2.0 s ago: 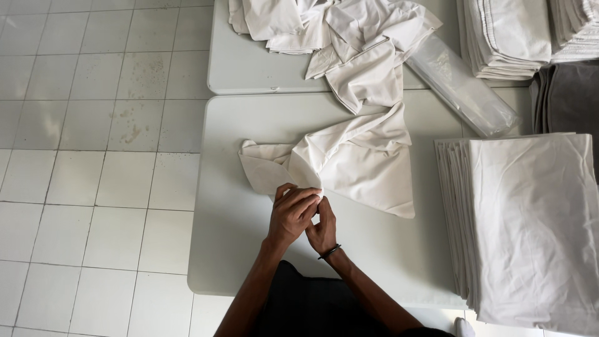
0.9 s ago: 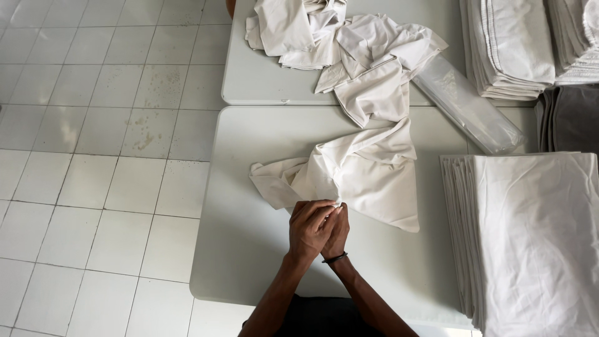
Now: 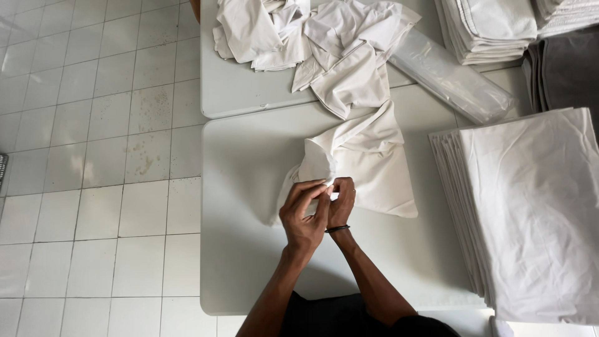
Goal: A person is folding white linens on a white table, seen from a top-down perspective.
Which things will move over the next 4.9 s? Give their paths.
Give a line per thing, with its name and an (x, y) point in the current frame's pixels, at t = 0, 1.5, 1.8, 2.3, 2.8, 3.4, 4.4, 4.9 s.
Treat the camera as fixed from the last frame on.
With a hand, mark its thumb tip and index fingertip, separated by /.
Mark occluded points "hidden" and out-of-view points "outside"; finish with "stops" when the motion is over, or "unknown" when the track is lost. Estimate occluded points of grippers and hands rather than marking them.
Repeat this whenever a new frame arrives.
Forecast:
white pillowcase: (356, 164) (338, 189) (344, 185) (340, 188) (339, 180) (336, 180) (335, 177) (331, 174)
left hand: (327, 187)/(327, 185) (246, 229)/(239, 228) (251, 226)/(244, 223) (279, 224)/(264, 217) (344, 234)/(342, 224) (343, 228)/(345, 224) (273, 207)/(276, 203) (234, 210)/(234, 207)
right hand: (329, 184)/(331, 189) (402, 224)/(404, 214) (404, 221)/(399, 217) (371, 237)/(371, 227) (348, 235)/(346, 219) (346, 232)/(345, 223) (317, 220)/(319, 218) (333, 195)/(332, 195)

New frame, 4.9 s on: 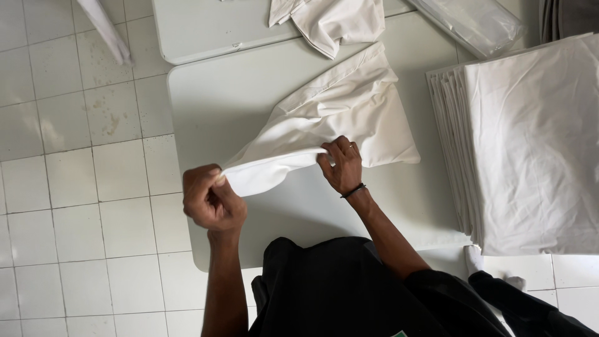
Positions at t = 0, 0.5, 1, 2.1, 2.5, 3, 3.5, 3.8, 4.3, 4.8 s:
white pillowcase: (320, 126) (273, 156) (253, 158) (309, 160) (311, 158) (323, 166) (302, 149) (293, 145) (296, 140) (300, 158)
left hand: (212, 177)/(211, 173) (50, 200)/(56, 200) (76, 179)/(78, 186) (133, 211)/(125, 206) (132, 219)/(138, 216) (142, 227)/(149, 229) (291, 167)/(296, 163) (300, 163)/(302, 156) (304, 160)/(305, 151) (281, 148)/(287, 145)
right hand: (322, 149)/(321, 149) (395, 153)/(390, 131) (393, 150)/(390, 146) (458, 130)/(459, 132) (468, 126)/(476, 135) (469, 153)/(486, 155) (327, 147)/(326, 128) (310, 165)/(309, 137) (314, 166)/(310, 143) (333, 160)/(333, 156)

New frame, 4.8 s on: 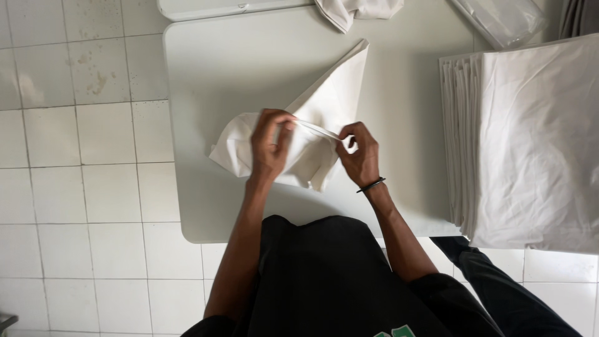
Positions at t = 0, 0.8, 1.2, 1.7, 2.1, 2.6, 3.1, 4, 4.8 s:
white pillowcase: (307, 136) (272, 118) (260, 115) (270, 125) (255, 131) (281, 126) (296, 139) (326, 149) (329, 155)
left hand: (290, 122)/(296, 119) (188, 107)/(189, 103) (165, 117)/(166, 112) (181, 119)/(180, 116) (170, 135)/(173, 129) (295, 157)/(296, 152) (306, 171)/(300, 157) (262, 145)/(255, 146) (255, 178)/(253, 183)
right hand: (339, 141)/(340, 136) (354, 155)/(344, 153) (356, 164)/(346, 162) (356, 152)/(357, 151) (389, 136)/(391, 129) (320, 158)/(323, 136) (354, 165)/(349, 161) (427, 146)/(427, 142) (421, 145)/(421, 140)

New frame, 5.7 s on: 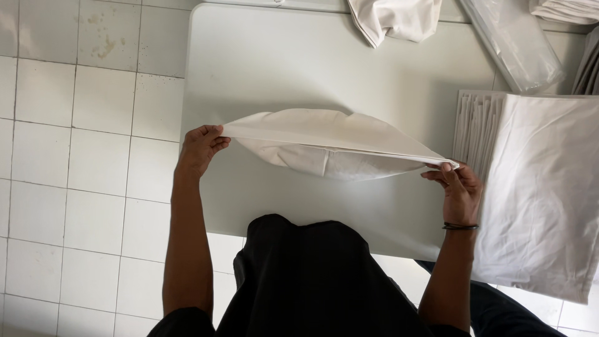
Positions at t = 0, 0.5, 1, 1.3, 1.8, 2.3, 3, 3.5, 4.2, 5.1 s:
white pillowcase: (329, 143) (327, 136) (314, 70) (321, 104) (340, 123) (338, 122) (333, 126) stops
left hand: (221, 127)/(222, 131) (214, 110)/(214, 105) (176, 125)/(177, 117) (256, 166)/(245, 164) (292, 195)/(287, 202) (254, 140)/(243, 125) (245, 131)/(237, 119) (231, 126)/(231, 119) (231, 121)/(232, 126) (234, 123)/(236, 130)
right hand: (447, 165)/(444, 165) (446, 141)/(446, 148) (480, 88)/(459, 87) (417, 119)/(425, 112) (421, 134)/(429, 136) (322, 188)/(325, 192) (303, 192)/(306, 195) (307, 194)/(307, 197) (301, 203)/(305, 205) (297, 203)/(300, 205)

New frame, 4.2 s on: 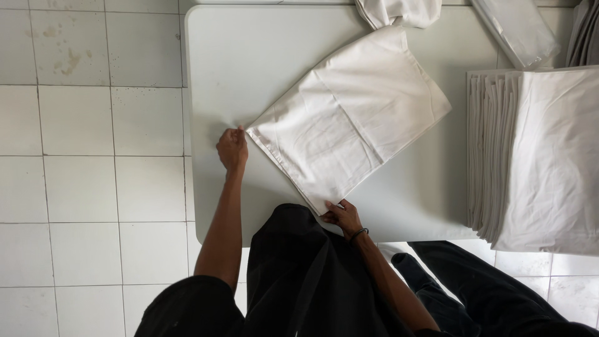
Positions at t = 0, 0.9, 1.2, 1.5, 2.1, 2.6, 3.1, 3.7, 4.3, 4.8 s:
white pillowcase: (348, 120) (347, 123) (346, 122) (346, 122) (346, 117) (342, 120) (338, 122) (335, 125) (336, 123) (335, 156)
left hand: (242, 128)/(243, 133) (243, 129)/(246, 137) (250, 130)/(246, 139) (257, 139)/(253, 147) (312, 199)/(303, 204) (296, 177)/(285, 181) (309, 195)/(302, 200) (297, 196)/(293, 198) (292, 196)/(286, 195) (272, 197)/(265, 205)
right hand: (325, 202)/(328, 203) (323, 203)/(324, 204) (322, 203)/(322, 204) (319, 207)/(321, 212) (317, 207)/(323, 214) (346, 179)/(338, 185) (423, 134)/(442, 130) (431, 119)/(440, 127) (425, 122)/(435, 122) (423, 165)/(430, 160)

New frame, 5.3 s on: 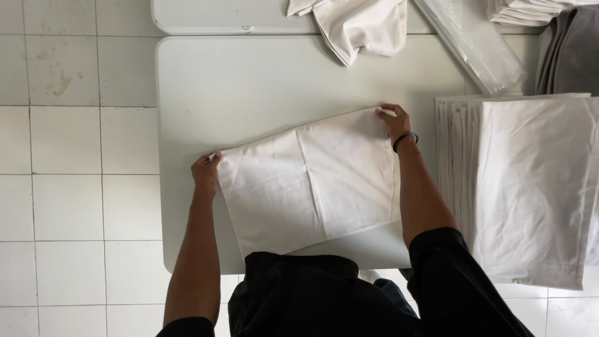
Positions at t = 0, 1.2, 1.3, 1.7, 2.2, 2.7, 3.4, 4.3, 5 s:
white pillowcase: (312, 182) (303, 174) (301, 167) (302, 169) (306, 173) (306, 174) (307, 177) (322, 147) (315, 127)
left hand: (218, 151)/(215, 153) (281, 173)/(272, 154) (289, 190)/(279, 171) (253, 226)/(226, 215) (244, 237)/(241, 246) (258, 182)/(242, 165) (301, 131)/(293, 122) (238, 110)/(227, 99) (259, 167)/(248, 162)
right hand: (376, 110)/(381, 107) (310, 155)/(305, 136) (309, 167)/(304, 148) (375, 167)/(391, 152) (397, 186)/(400, 195) (383, 206)/(386, 215) (317, 227)/(313, 231) (406, 152)/(412, 144) (372, 167)/(387, 154)

